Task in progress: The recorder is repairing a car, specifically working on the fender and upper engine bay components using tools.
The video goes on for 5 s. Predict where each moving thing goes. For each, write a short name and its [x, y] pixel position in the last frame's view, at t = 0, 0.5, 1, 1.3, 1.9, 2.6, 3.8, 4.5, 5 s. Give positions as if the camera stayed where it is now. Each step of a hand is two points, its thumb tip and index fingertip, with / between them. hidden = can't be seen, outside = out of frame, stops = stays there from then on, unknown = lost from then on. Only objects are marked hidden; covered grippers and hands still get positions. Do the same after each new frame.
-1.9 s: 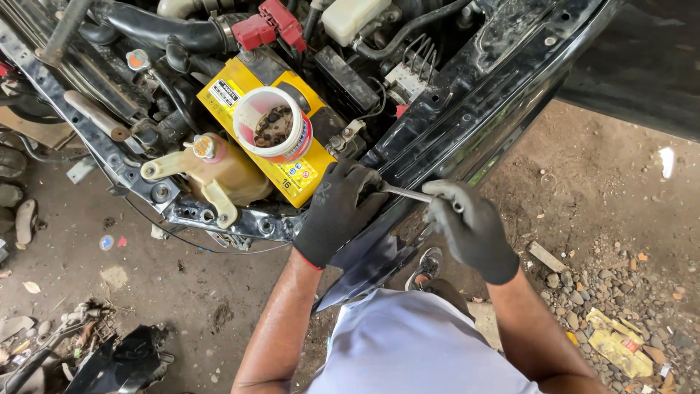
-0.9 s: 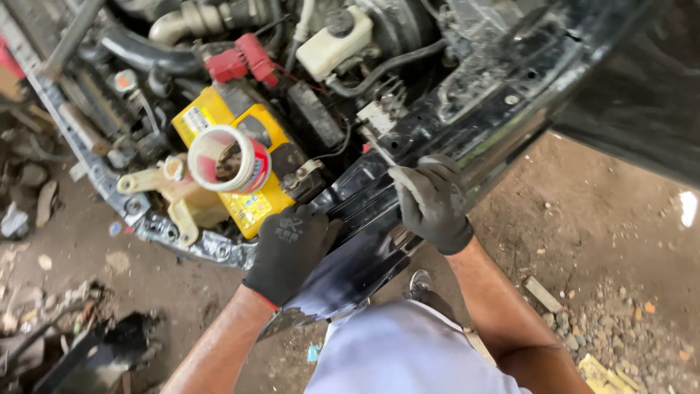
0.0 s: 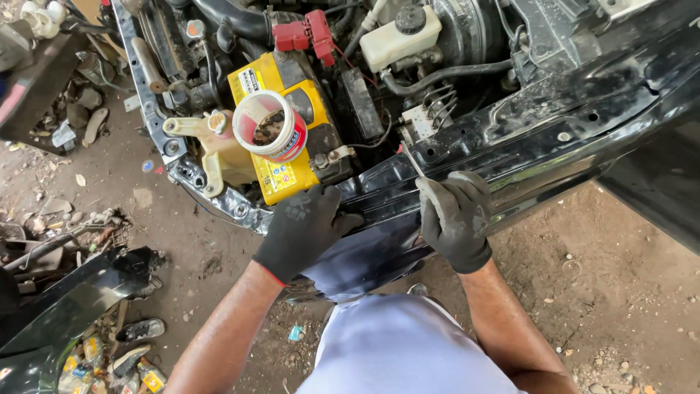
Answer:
metal socket wrench: [416, 165] [417, 165] [452, 166] [474, 195] [520, 234] [661, 128] [620, 119] [610, 116] [570, 139]
left hand: [355, 215]/[335, 206] [350, 209]/[331, 210] [352, 221]/[343, 203] [341, 222]/[333, 210] [500, 245]/[496, 222] [545, 194]/[500, 132] [527, 189]/[484, 142] [533, 187]/[487, 135] [519, 193]/[485, 148]
right hand: [424, 188]/[422, 179] [424, 184]/[424, 176] [475, 195]/[476, 186] [513, 222]/[501, 215] [547, 230]/[518, 218] [650, 116]/[647, 107] [616, 116]/[616, 101] [588, 111]/[573, 104] [555, 155]/[540, 151]

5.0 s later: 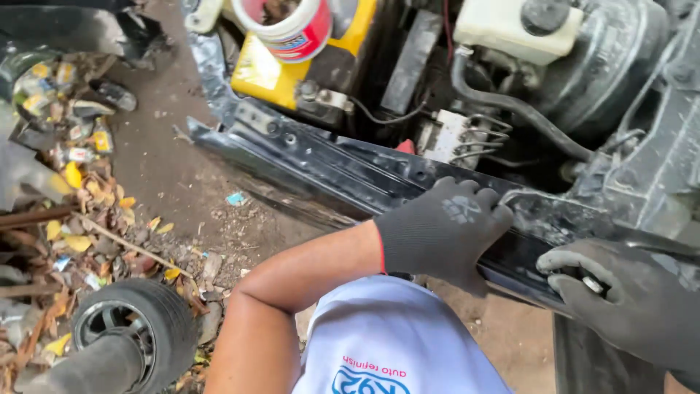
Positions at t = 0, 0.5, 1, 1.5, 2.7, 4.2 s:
metal socket wrench: [588, 283] [601, 271] [568, 284] [587, 290] [587, 292] [597, 286]
left hand: [475, 290]/[494, 219] [482, 288]/[499, 215] [481, 287]/[493, 214] [481, 295]/[495, 227] [487, 294]/[499, 220] [493, 300]/[505, 225]
right hand: [556, 284]/[550, 264] [570, 271]/[561, 248] [573, 289]/[548, 255] [574, 292]/[556, 257] [576, 305]/[547, 262] [581, 299]/[564, 262]

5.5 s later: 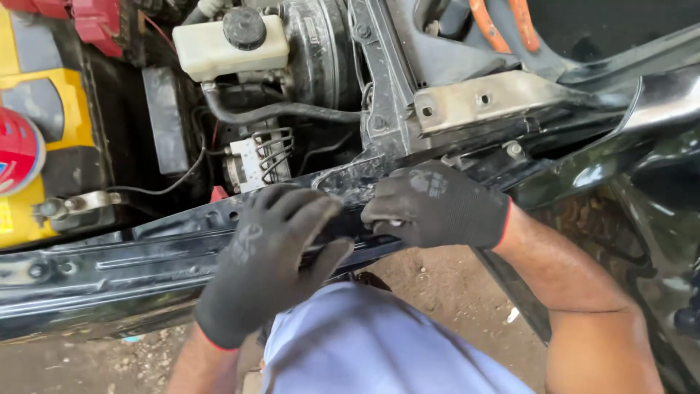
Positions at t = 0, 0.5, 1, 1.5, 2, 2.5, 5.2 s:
metal socket wrench: [393, 223] [402, 215] [388, 206] [384, 207] [384, 213] [385, 210] hidden
left hand: [351, 259]/[331, 205] outside [271, 272]/[252, 220] [270, 271]/[256, 219] [263, 276]/[250, 223] [263, 281]/[249, 228] [270, 243]/[243, 215]
right hand: [388, 230]/[374, 213] [385, 224]/[372, 210] [362, 215]/[382, 203] [369, 206]/[396, 211] [372, 214]/[393, 220] [368, 218]/[388, 224] [527, 173]/[541, 172]

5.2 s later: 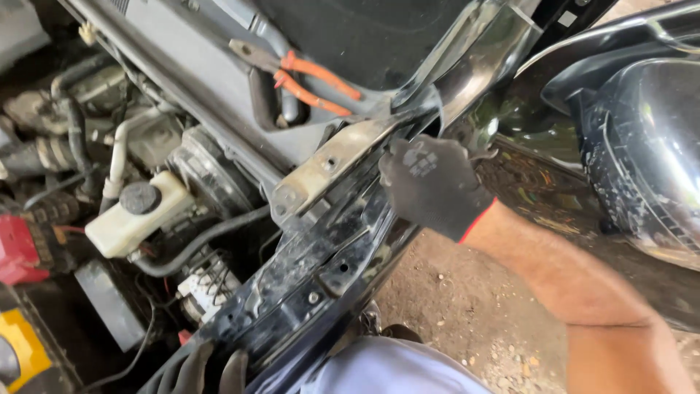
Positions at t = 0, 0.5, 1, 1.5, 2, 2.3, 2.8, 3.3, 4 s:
metal socket wrench: hidden hidden [315, 272] [316, 281] [312, 280] [309, 280] [322, 277] [306, 294] [317, 295]
left hand: [237, 350]/[203, 339] [231, 357]/[203, 334] [273, 339]/[259, 323] [316, 307]/[316, 296] [319, 305]/[314, 293] [314, 299]/[313, 282] [308, 295]/[316, 283] [301, 300]/[316, 278] [310, 307]/[317, 293]
right hand: [391, 177]/[401, 169] [381, 172]/[394, 160] [329, 226]/[309, 256] [305, 256]/[285, 284] [286, 296]/[268, 303] [274, 311]/[271, 288] [330, 255]/[321, 263] [295, 294]/[298, 287] [315, 291]/[316, 286]

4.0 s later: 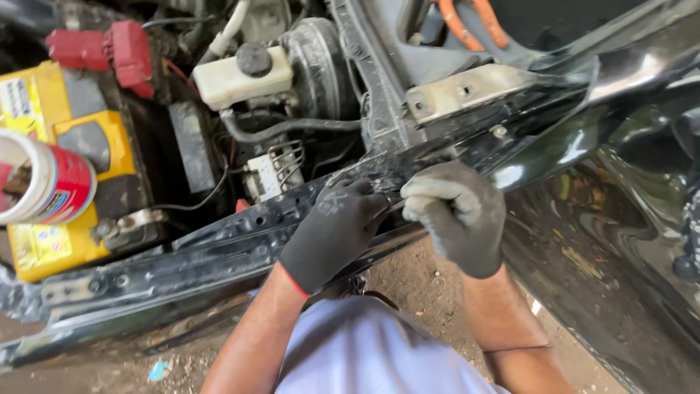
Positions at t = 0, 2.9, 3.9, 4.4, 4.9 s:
metal socket wrench: [398, 205] [402, 216] [372, 209] [396, 205] [418, 202]
left hand: [377, 219]/[385, 211] [396, 210]/[404, 200] [377, 213]/[374, 209] [398, 216]/[395, 201] [408, 215]/[405, 203]

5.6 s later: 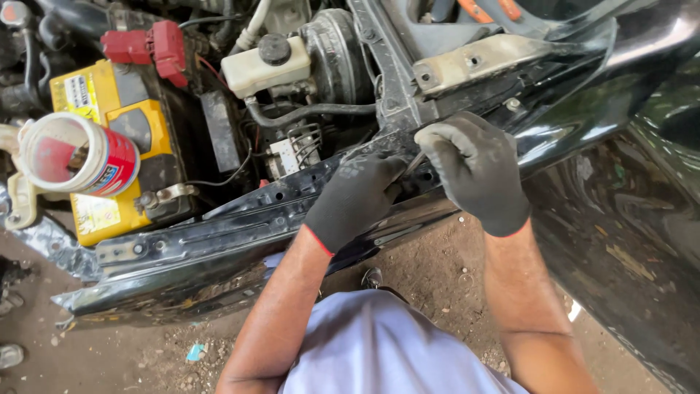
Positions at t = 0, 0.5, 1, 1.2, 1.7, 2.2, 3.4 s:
metal socket wrench: [416, 163] [414, 170] [417, 162] [416, 172] [413, 170] [409, 177] [421, 169]
right hand: [425, 135]/[426, 136] [425, 158]/[414, 151] [440, 147]/[416, 143] [443, 158]/[426, 157] [436, 156]/[418, 152] [438, 195]/[429, 178] [424, 154]/[438, 147]

